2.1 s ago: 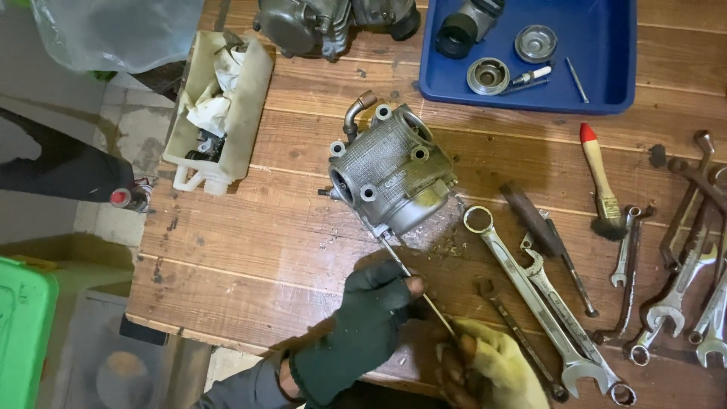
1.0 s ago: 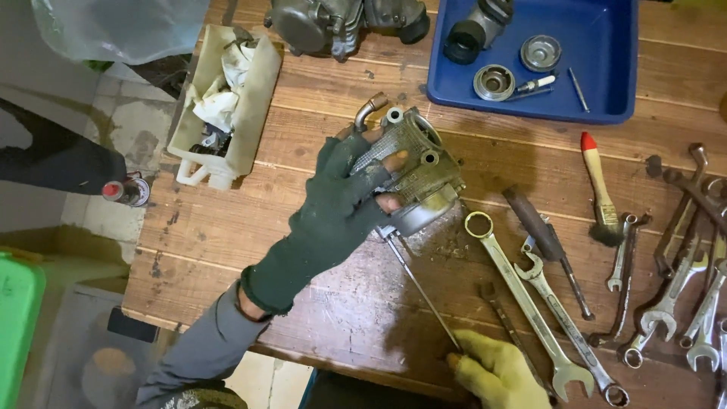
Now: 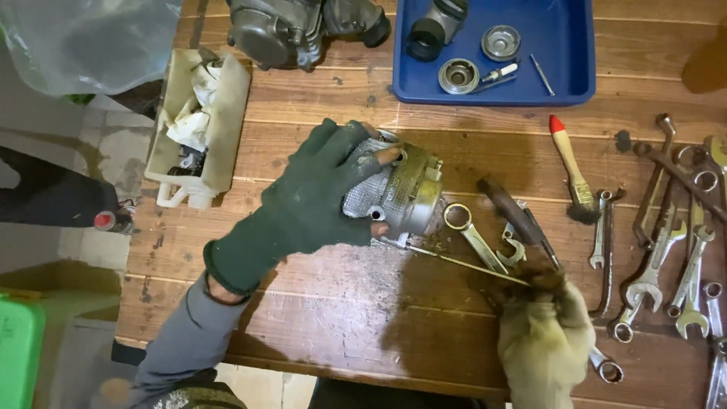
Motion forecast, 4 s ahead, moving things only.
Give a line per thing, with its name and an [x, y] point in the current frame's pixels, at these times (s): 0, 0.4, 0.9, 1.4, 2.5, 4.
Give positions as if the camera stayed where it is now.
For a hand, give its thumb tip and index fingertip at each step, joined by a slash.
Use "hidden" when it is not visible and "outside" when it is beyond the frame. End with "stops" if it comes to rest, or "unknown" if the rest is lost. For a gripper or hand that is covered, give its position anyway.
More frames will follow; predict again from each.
grey metal cylinder head with bent pipe: [384, 185] [373, 179] [370, 180] stops
long L-shaped hex key: [479, 268] [488, 308] [434, 306] [438, 311] [430, 315] [469, 241]
left hand: [390, 229]/[394, 152] [386, 215]/[371, 145] [384, 211]/[368, 146] [384, 212]/[367, 143] [385, 208]/[367, 141] [378, 214]/[365, 143]
right hand: [541, 285]/[543, 277] [530, 274]/[531, 254] [425, 236]/[422, 231] [423, 234]/[415, 235] [420, 253]/[427, 224] [526, 244]/[539, 236]

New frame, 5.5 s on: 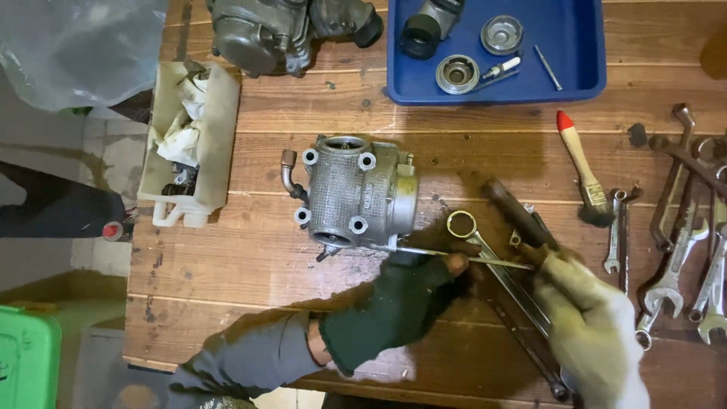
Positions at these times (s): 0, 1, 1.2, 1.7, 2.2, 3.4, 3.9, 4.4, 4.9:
left hand: [462, 260]/[472, 252] [458, 260]/[467, 247] [459, 261]/[466, 248] [456, 260]/[466, 247] [458, 261]/[468, 246] [454, 260]/[464, 249] [455, 260]/[467, 249] [455, 265]/[467, 258] [457, 259]/[472, 237]
right hand: [541, 288]/[544, 255] [560, 258]/[546, 259] [550, 264]/[533, 260] [552, 297]/[562, 251] [547, 275]/[558, 269] [566, 281]/[563, 242] [559, 284]/[557, 264] [553, 276]/[531, 276] [569, 285]/[574, 242]

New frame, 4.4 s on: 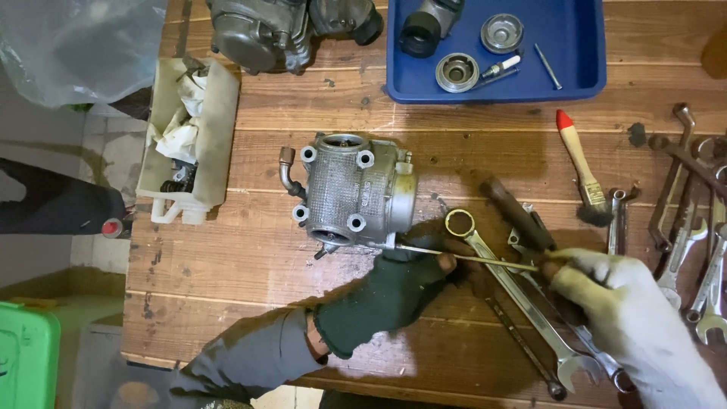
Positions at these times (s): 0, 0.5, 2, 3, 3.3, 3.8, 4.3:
long L-shaped hex key: [477, 259] [481, 256] [482, 260] [480, 257] [484, 259] [478, 259] [483, 279]
left hand: [453, 261]/[465, 255] [454, 255]/[470, 233] [456, 260]/[466, 248] [459, 261]/[467, 248] [459, 262]/[469, 254] [461, 264]/[467, 252] [465, 279]/[472, 273]
right hand: [551, 273]/[530, 272] [568, 283]/[573, 240] [578, 282]/[556, 260] [560, 284]/[580, 255] [572, 284]/[566, 255] [548, 292]/[563, 254] [561, 278]/[571, 246]

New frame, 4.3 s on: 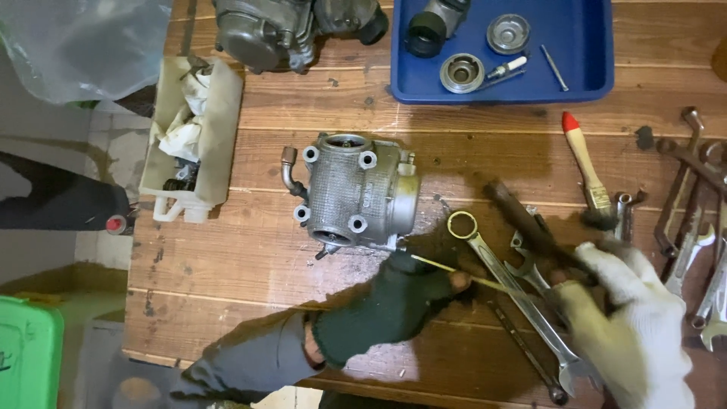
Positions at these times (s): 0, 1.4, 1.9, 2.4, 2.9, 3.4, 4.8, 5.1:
long L-shaped hex key: [483, 282] [363, 342] [361, 347] [350, 351] [350, 335] [355, 340] [556, 240] [531, 226]
small dark bolt: [402, 248] [398, 248] [398, 249] [399, 246] [403, 244] hidden [507, 79] [507, 79]
left hand: [465, 282]/[472, 276] [406, 339]/[425, 325] [409, 336]/[423, 317] [406, 336]/[425, 314] [404, 333]/[421, 311] [404, 332]/[416, 324] [389, 254]/[363, 179] [398, 240]/[379, 158]
right hand: [562, 282]/[573, 249] [395, 256]/[397, 238] [397, 256]/[395, 241] [399, 250]/[397, 247] [404, 250]/[398, 253] [446, 242]/[452, 212] [575, 266]/[594, 246] [518, 253]/[528, 211]

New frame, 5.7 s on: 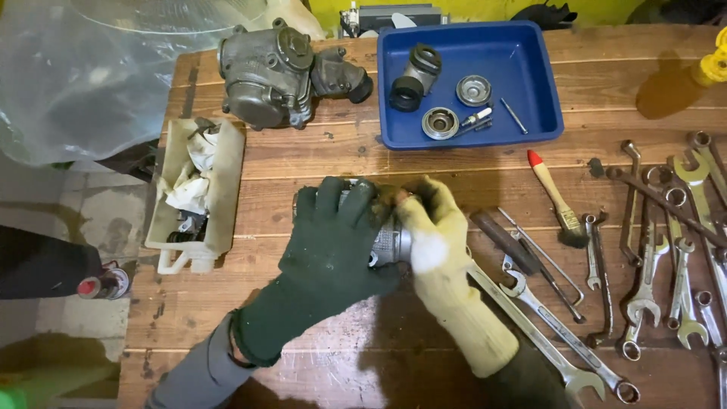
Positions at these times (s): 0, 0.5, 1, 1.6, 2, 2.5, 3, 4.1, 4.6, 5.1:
grey metal cylinder head with bent pipe: [361, 227] [363, 226] [365, 224] [362, 224] [363, 226] [363, 229] [363, 228] [366, 228] [362, 227] [360, 248]
left hand: [394, 270]/[381, 211] [402, 271]/[384, 198] [393, 269]/[392, 201] [384, 272]/[387, 207] [380, 274]/[391, 204] [377, 291]/[396, 206] [376, 289]/[397, 208] [382, 284]/[404, 208] [377, 295]/[403, 213] [357, 319]/[370, 231]
right hand: [402, 199]/[404, 185] [410, 198]/[407, 188] [411, 206]/[405, 196] [402, 287]/[405, 205] [395, 279]/[397, 204] [398, 271]/[429, 201] [375, 275]/[425, 205] [379, 282]/[408, 216] [378, 277]/[407, 224] [373, 318]/[417, 250]

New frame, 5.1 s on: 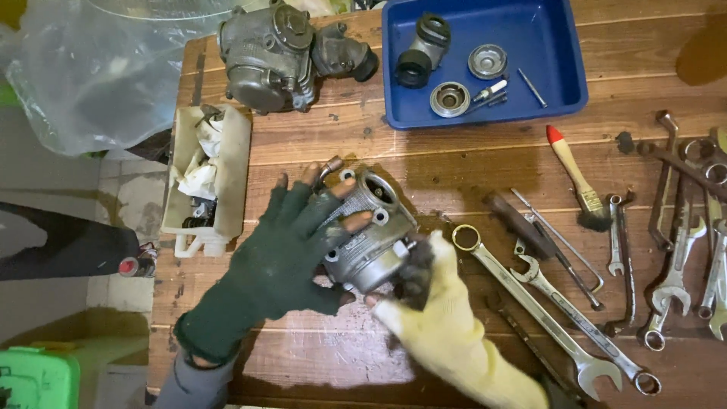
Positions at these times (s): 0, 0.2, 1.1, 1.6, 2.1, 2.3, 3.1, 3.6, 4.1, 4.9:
grey metal cylinder head with bent pipe: [363, 231] [357, 242] [369, 242] [362, 244] [360, 246] [353, 248] [346, 252] stops
long L-shaped hex key: [559, 235] [559, 235] [553, 230] [493, 240] hidden hidden hidden [367, 209] [399, 229] hidden
left hand: [356, 302]/[365, 215] [340, 302]/[350, 232] [400, 305]/[377, 235] [395, 298]/[375, 240] [394, 301]/[370, 244] [392, 304]/[369, 240] [390, 299]/[366, 240] [394, 293]/[381, 248] [397, 302]/[381, 251] [397, 308]/[387, 247]
right hand: [371, 301]/[419, 233] [380, 323]/[402, 263] [583, 266]/[585, 245] [572, 236]/[535, 209] [450, 239]/[421, 217] [406, 249]/[375, 231] [373, 267]/[390, 254] [366, 234]/[344, 225] [370, 238]/[362, 225] [416, 191]/[394, 197]

